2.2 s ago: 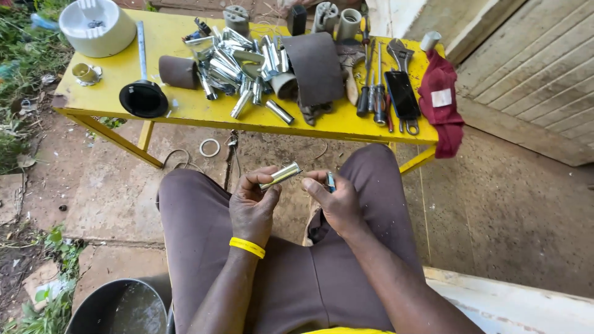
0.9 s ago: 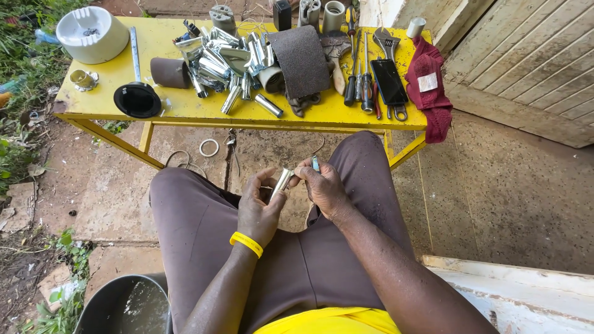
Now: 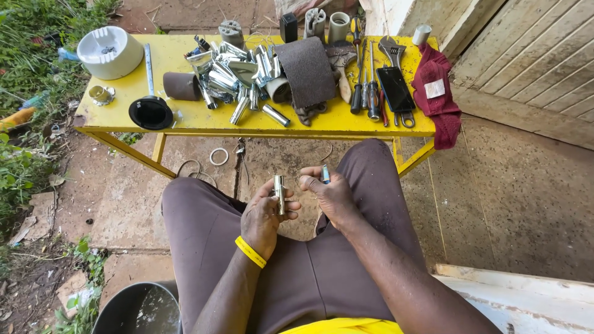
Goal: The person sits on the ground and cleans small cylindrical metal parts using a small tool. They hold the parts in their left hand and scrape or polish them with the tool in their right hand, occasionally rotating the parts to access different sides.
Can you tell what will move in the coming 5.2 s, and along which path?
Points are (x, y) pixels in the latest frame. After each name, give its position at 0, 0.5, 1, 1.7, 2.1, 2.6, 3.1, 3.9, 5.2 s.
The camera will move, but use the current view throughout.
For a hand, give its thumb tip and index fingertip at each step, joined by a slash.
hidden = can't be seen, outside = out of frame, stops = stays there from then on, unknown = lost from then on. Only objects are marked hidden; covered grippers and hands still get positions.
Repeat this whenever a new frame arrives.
shiny metal foil roll: (279, 195) (293, 198) (291, 198) (294, 194) (297, 194) (293, 193) (294, 192) (297, 194) (301, 191)
shiny metal foil roll: (276, 115) (276, 115) (276, 115) (276, 115) (276, 115) (276, 115) (276, 115) (276, 115) (264, 113)
left hand: (276, 199)/(281, 179) (293, 197)/(293, 187) (284, 194)/(286, 184) (297, 195)/(289, 180) (291, 193)/(287, 180) (283, 187)/(284, 189) (286, 192)/(284, 192) (243, 159)/(221, 154) (269, 119)/(257, 104)
right hand: (301, 176)/(302, 174) (292, 181)/(290, 177) (290, 181)/(289, 174) (290, 184)/(292, 171) (301, 181)/(292, 170) (302, 180)/(300, 174) (298, 181)/(299, 175) (295, 186)/(300, 181) (301, 179)/(304, 179)

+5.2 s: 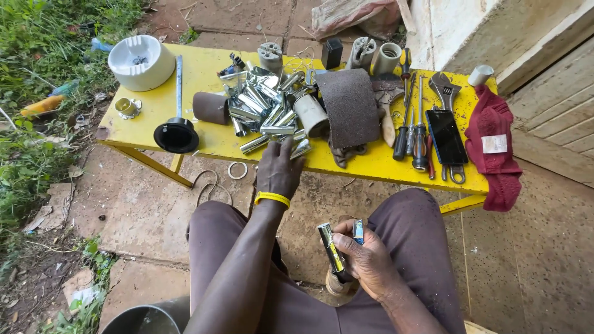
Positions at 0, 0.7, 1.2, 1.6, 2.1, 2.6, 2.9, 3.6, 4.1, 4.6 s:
shiny metal foil roll: (332, 249) (333, 244) (333, 246) (336, 248) (337, 234) (335, 235) (343, 234) (301, 132) (266, 115) (290, 146)
small blue and silver blade tool: (358, 232) (360, 228) (360, 228) (363, 230) (367, 223) (367, 227) (375, 226) (324, 118) (290, 113) (319, 141)
shiny metal foil roll: (299, 150) (294, 139) (290, 131) (284, 131) stops
shiny metal foil roll: (254, 144) (244, 138) (247, 139) (265, 140) (256, 134) (248, 129) stops
left hand: (302, 155)/(291, 137) (285, 123)/(282, 121) (285, 135)/(281, 136) (289, 139)/(264, 142) (272, 134)/(260, 137) (265, 146)/(266, 147) (264, 149)/(269, 144) (275, 109)/(282, 119) (260, 113)/(267, 121) (286, 137)/(284, 143)
right hand: (335, 236)/(337, 234) (338, 233)/(338, 231) (337, 233)/(338, 231) (341, 233)/(340, 232) (341, 226)/(343, 222) (338, 228)/(338, 221) (342, 221)/(344, 213) (294, 117)/(299, 108) (267, 110)/(271, 100) (294, 140)/(295, 133)

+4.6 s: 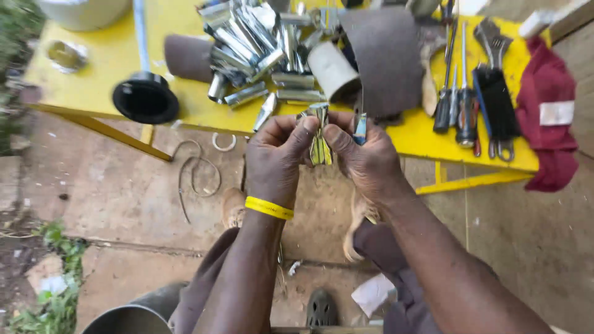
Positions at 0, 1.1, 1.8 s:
shiny metal foil roll: (317, 135) (338, 118) (362, 115)
small blue and silver blade tool: (360, 129) (385, 117) (408, 116)
left hand: (313, 123)/(308, 131) (332, 112)/(325, 108) (360, 103)/(358, 97)
right hand: (326, 128)/(322, 116) (348, 126)/(348, 102) (367, 117)/(367, 103)

